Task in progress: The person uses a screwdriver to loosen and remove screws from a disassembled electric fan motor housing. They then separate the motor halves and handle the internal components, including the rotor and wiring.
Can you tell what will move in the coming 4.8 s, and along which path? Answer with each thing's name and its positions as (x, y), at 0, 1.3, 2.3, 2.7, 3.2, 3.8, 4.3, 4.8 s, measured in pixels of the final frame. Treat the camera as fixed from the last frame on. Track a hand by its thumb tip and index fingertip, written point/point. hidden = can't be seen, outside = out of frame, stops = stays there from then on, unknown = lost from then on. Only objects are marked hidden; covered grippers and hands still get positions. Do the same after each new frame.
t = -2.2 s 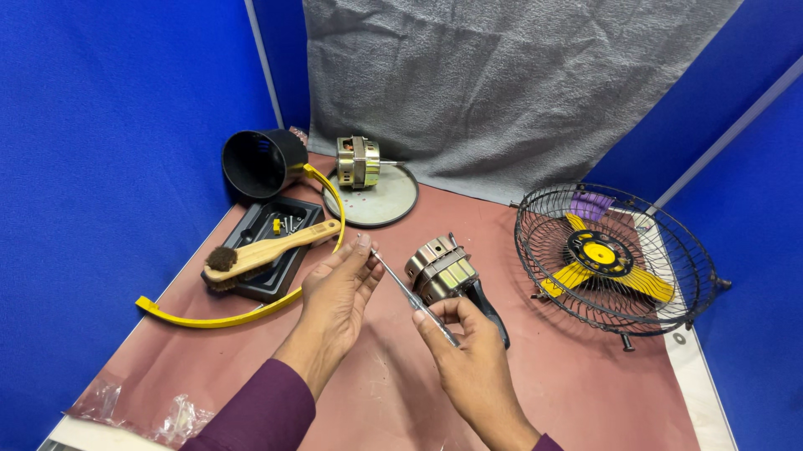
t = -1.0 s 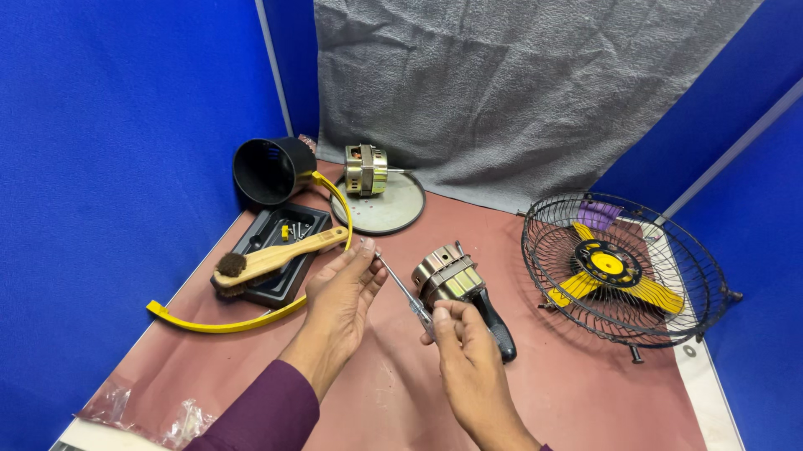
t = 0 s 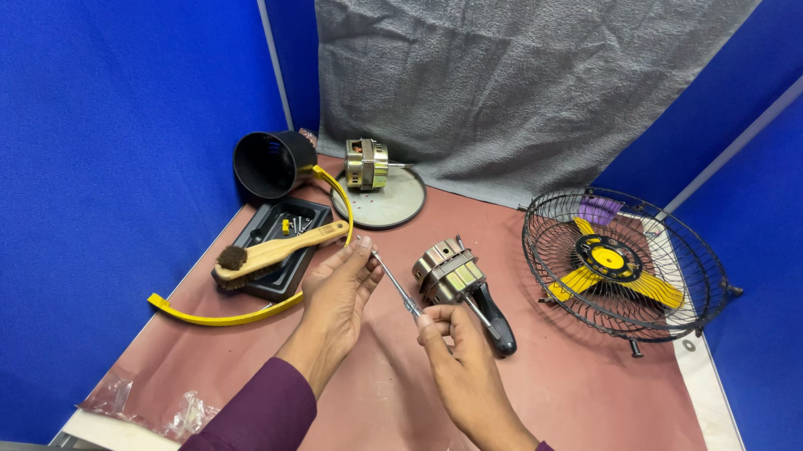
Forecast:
right hand: (422, 324)/(423, 319) (423, 317)/(419, 326) (413, 327)/(433, 310) (416, 322)/(425, 305) (411, 329)/(420, 315) (416, 323)/(436, 313) (420, 330)/(437, 309) (426, 319)/(429, 312)

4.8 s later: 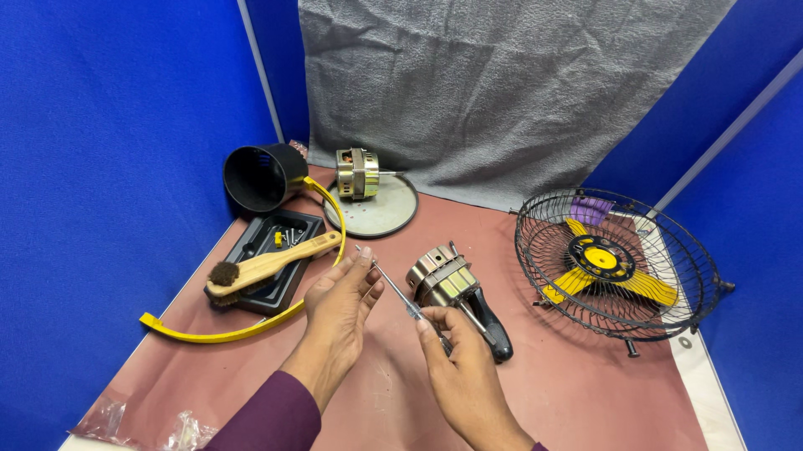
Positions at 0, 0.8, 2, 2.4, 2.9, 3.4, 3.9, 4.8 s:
right hand: (420, 327)/(423, 319) (417, 340)/(427, 321) (411, 337)/(413, 332) (414, 341)/(426, 320) (410, 338)/(423, 324) (412, 340)/(424, 323) (409, 342)/(425, 325) (418, 329)/(417, 334)

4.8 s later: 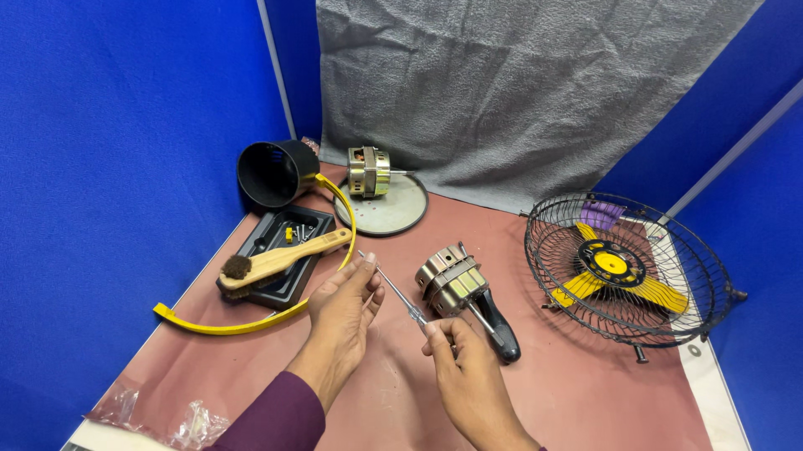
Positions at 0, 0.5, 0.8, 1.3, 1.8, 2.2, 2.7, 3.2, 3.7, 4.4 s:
right hand: (428, 332)/(426, 337) (427, 334)/(429, 345) (417, 338)/(430, 323) (417, 343)/(430, 321) (428, 328)/(426, 335) (417, 342)/(428, 328) (416, 342)/(425, 317) (420, 338)/(426, 318) (428, 340)/(431, 326) (424, 347)/(434, 333)

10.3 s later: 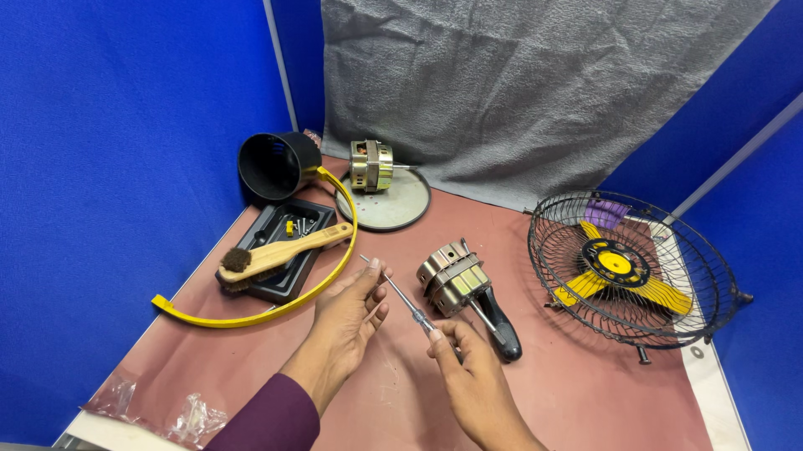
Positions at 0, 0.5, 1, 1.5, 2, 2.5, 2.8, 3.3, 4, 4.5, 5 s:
right hand: (433, 338)/(429, 334) (439, 336)/(437, 333) (423, 342)/(438, 325) (428, 345)/(437, 332) (429, 345)/(434, 333) (426, 339)/(431, 341) (418, 345)/(433, 331) (427, 346)/(441, 328) (424, 338)/(430, 335) (434, 338)/(430, 337) (432, 337)/(429, 332)

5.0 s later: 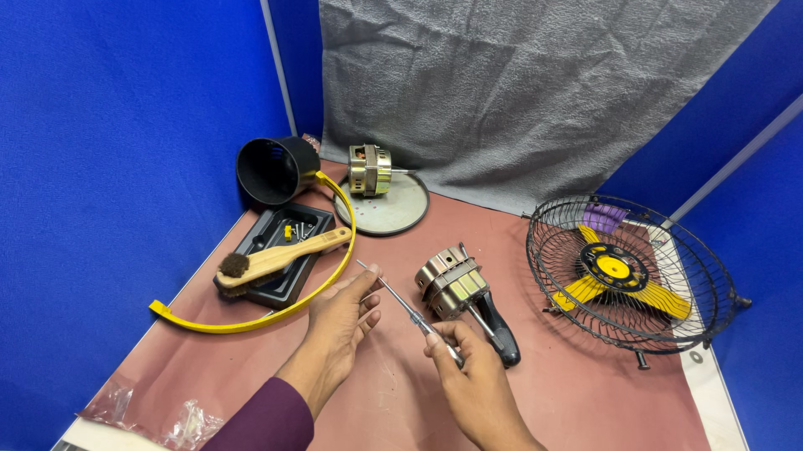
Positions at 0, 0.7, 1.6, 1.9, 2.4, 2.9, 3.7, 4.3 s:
right hand: (431, 342)/(428, 337) (415, 350)/(433, 327) (418, 350)/(434, 332) (428, 344)/(423, 347) (431, 346)/(430, 339) (440, 339)/(436, 338) (435, 338)/(436, 351) (426, 345)/(431, 329)

